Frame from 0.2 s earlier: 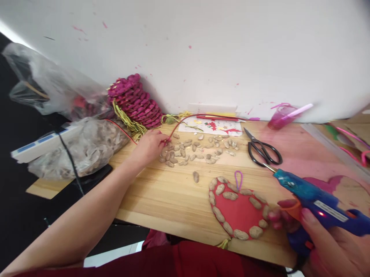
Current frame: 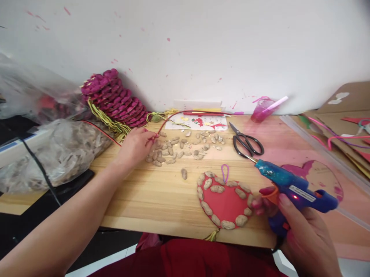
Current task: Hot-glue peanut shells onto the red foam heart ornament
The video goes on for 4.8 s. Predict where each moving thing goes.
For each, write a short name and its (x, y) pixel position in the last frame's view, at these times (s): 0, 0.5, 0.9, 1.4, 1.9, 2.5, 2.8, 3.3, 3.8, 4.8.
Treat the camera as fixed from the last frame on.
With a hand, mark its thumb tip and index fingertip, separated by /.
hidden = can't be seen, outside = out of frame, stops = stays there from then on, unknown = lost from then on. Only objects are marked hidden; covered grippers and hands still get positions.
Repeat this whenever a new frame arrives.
left hand: (154, 139)/(157, 139) (197, 156)/(196, 156) (197, 163)/(190, 164) (196, 165)/(196, 164) (191, 161)/(194, 164) (196, 164)/(196, 166) (196, 162)/(194, 165) (236, 194)/(233, 196) (236, 193)/(232, 195) (234, 192)/(230, 193)
right hand: (273, 192)/(264, 191) (277, 193)/(267, 192) (277, 195)/(265, 196) (278, 194)/(264, 197) (278, 195)/(265, 195) (278, 194)/(267, 199) (281, 195)/(267, 198) (281, 195)/(269, 201) (284, 196)/(271, 203) (282, 195)/(270, 198)

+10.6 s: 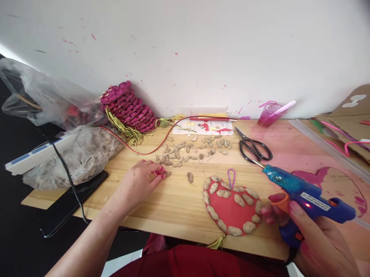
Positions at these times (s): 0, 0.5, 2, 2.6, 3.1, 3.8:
peanut shell: (167, 174) (194, 188) (225, 205) (226, 205) (220, 201) (220, 202)
left hand: (161, 174)/(164, 174) (190, 189)/(190, 189) (198, 180)/(196, 184) (220, 203)/(221, 205) (213, 200)/(213, 201) (208, 190)/(209, 191)
right hand: (284, 206)/(277, 202) (287, 200)/(274, 202) (289, 201)/(275, 202) stops

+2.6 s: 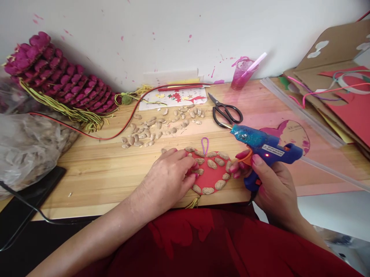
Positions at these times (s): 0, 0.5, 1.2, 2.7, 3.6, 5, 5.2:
left hand: (194, 171)/(195, 173) (187, 169)/(187, 170) (180, 162)/(182, 162) (195, 170)/(194, 172) (162, 121)/(159, 128) (144, 100)/(150, 101) (139, 113)/(146, 116)
right hand: (252, 155)/(241, 159) (251, 155)/(240, 159) (252, 155)/(241, 158) (252, 155)/(239, 159) (250, 155)/(239, 159) (248, 164)/(243, 162) (249, 166)/(245, 160)

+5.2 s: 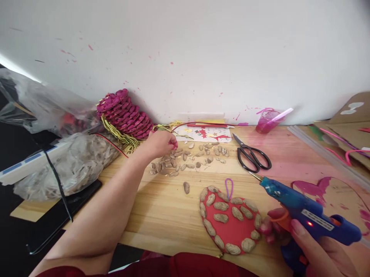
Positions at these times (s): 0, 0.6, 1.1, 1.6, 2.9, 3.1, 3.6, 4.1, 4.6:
left hand: (171, 145)/(175, 148) (181, 147)/(184, 150) (190, 148)/(191, 151) (199, 150)/(202, 154) (216, 161)/(219, 164) (217, 167)/(221, 168) (214, 156)/(217, 158) (219, 150)/(226, 152) (209, 144)/(215, 145)
right hand: (285, 229)/(278, 217) (286, 226)/(276, 218) (289, 218)/(277, 216) (289, 220)/(277, 223) (289, 222)/(274, 230) (290, 221)/(278, 235) (292, 223)/(276, 230) (291, 223)/(278, 237) (288, 224)/(275, 230)

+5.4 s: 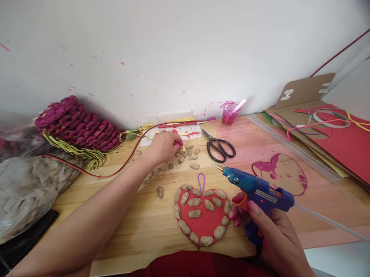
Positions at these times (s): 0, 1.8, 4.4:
left hand: (178, 145)/(181, 147) (170, 134)/(175, 135) (158, 143)/(162, 142)

